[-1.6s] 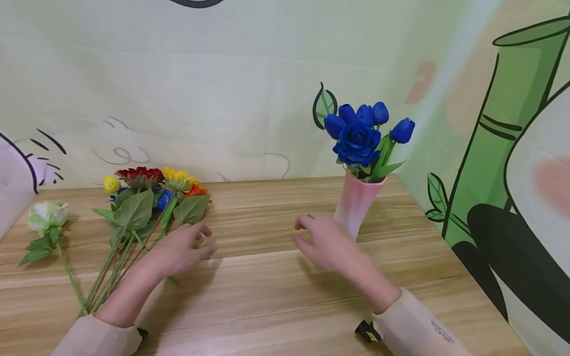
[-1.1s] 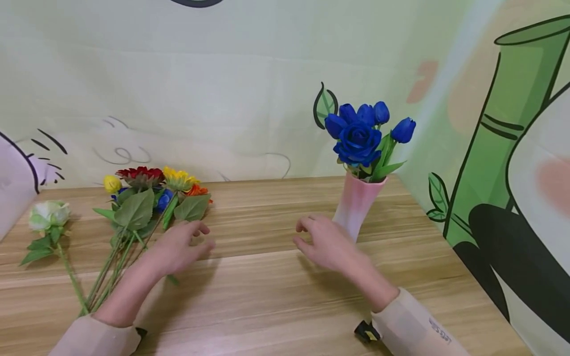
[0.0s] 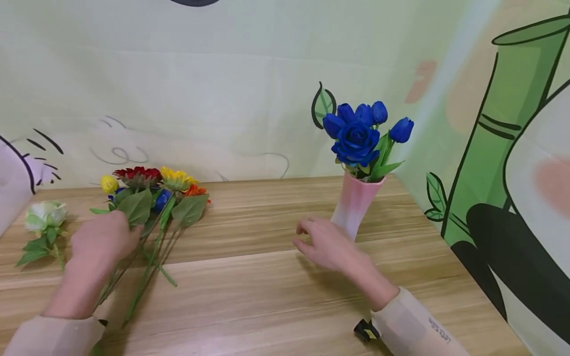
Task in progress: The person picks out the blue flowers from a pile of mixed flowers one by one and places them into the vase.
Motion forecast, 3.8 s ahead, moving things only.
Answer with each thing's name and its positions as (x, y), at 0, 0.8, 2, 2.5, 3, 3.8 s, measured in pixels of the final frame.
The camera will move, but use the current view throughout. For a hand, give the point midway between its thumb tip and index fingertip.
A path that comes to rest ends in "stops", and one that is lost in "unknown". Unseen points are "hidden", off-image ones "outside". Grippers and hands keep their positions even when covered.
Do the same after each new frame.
dark red flower with large leaves: (138, 181) (137, 179) hidden (86, 189) stops
yellow tulip: (109, 184) (109, 184) (109, 184) (109, 184) (114, 183) (133, 157)
left hand: (143, 231) (123, 233) unknown

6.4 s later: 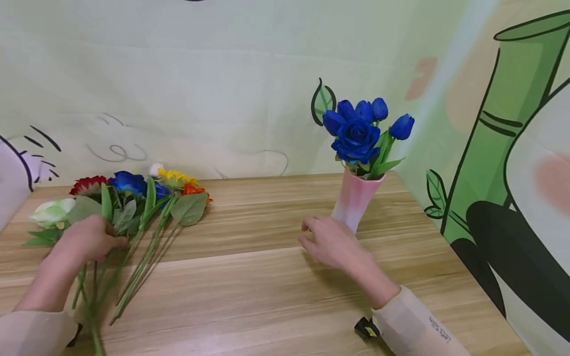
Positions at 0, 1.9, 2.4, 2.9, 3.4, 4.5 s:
dark blue rose: (128, 189) (130, 189) (131, 176) (138, 159) (173, 155) (240, 173)
left hand: (133, 238) (139, 236) (134, 229) (143, 211) (175, 207) (240, 224)
right hand: (296, 231) (298, 229) (296, 230) (293, 231) (289, 229) (258, 242)

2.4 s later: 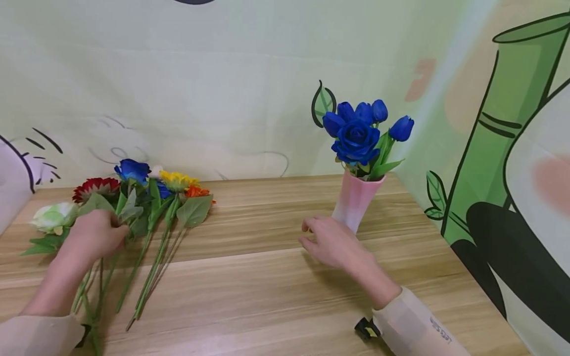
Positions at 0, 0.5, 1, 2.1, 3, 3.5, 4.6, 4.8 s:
dark blue rose: (132, 177) (139, 160) (174, 157) (240, 175) (237, 180) (230, 182) (228, 228) (224, 242)
left hand: (135, 230) (144, 213) (176, 208) (240, 225) (255, 221) (256, 222) (234, 232) (218, 229)
right hand: (297, 231) (293, 232) (290, 230) (258, 243) (255, 238) (256, 234) (283, 214) (283, 215)

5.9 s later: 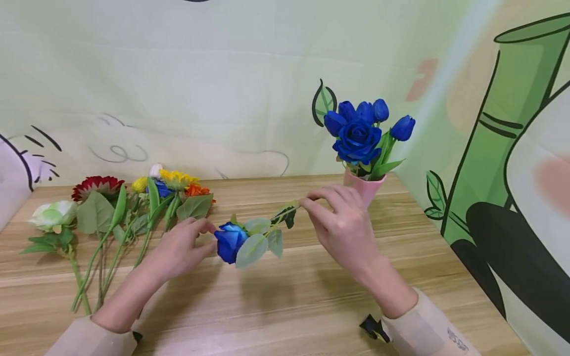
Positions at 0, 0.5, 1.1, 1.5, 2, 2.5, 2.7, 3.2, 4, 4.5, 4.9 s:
dark blue rose: (235, 241) (249, 211) (289, 160) (332, 133) (334, 140) (344, 137) (342, 137) (341, 136) (342, 140) (350, 145) (344, 148)
right hand: (300, 201) (315, 186) (335, 170) (348, 169) (348, 173) (352, 174) (351, 172) (351, 160) (349, 166) (354, 162) (344, 159)

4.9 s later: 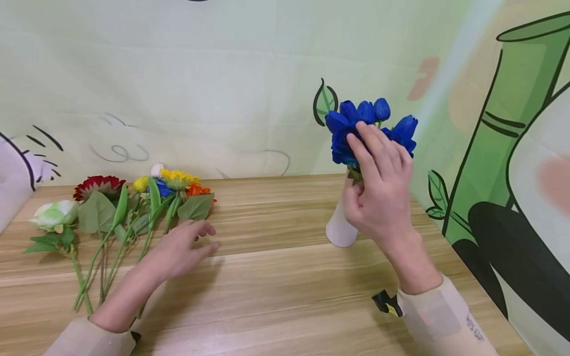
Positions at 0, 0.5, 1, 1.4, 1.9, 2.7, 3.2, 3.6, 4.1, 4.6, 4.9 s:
dark blue rose: (346, 147) (345, 152) (344, 160) (345, 160) (352, 161) stops
right hand: (346, 159) (342, 160) (336, 167) (339, 167) (306, 198) (296, 230) stops

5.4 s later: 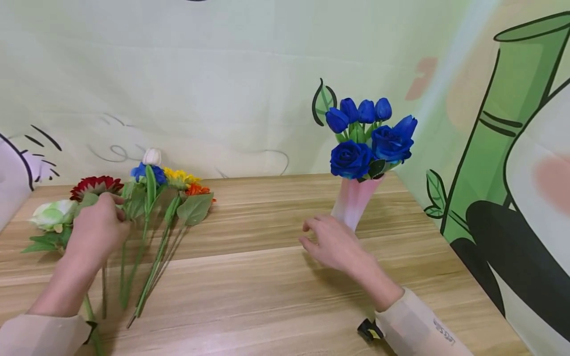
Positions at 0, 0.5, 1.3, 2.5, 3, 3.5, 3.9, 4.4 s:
light blue rose: (146, 177) (130, 156) (174, 153) (258, 156) (269, 157) (263, 157) (263, 156) (258, 155)
pale pink-white tulip: (152, 157) (170, 165) hidden (140, 180) stops
left hand: (135, 210) (136, 203) (162, 202) (239, 211) (255, 215) (257, 213) (257, 214) (247, 218)

